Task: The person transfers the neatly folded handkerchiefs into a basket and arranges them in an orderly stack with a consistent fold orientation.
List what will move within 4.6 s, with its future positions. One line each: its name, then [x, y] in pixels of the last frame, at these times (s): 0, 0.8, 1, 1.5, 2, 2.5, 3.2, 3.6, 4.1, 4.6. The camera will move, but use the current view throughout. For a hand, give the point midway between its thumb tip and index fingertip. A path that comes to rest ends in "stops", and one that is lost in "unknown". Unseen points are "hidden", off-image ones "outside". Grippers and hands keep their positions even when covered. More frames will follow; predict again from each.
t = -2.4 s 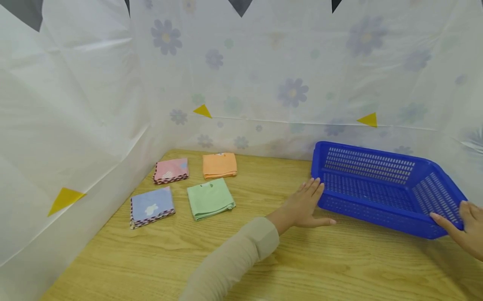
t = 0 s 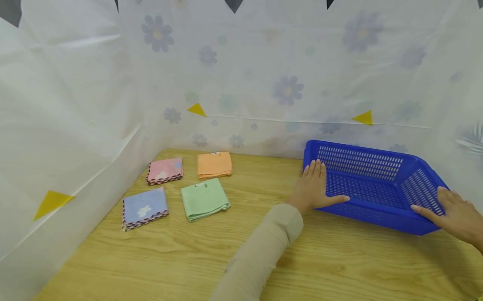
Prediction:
blue plastic basket: [371, 186] [370, 186] [369, 186] [370, 186] [365, 184] [363, 184] [360, 184] [357, 182] [353, 181] [349, 180]
right hand: [432, 197] [428, 197] [428, 198] [428, 198] [422, 196] unknown

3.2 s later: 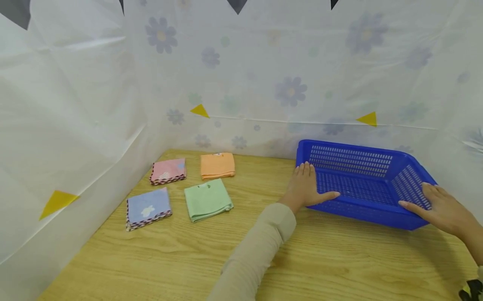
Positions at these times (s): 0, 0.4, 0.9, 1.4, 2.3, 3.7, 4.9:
blue plastic basket: [361, 183] [358, 182] [354, 181] [350, 180] [343, 178] [333, 176] [327, 175]

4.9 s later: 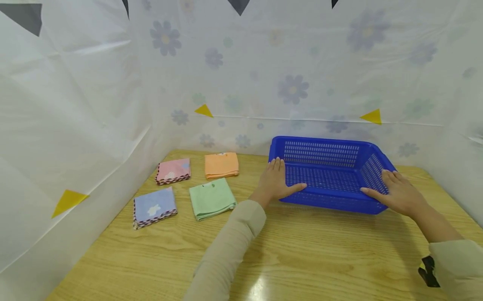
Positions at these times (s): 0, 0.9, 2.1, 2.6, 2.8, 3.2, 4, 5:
blue plastic basket: [331, 174] [325, 173] hidden hidden [315, 172] [313, 171] [307, 171] [303, 170]

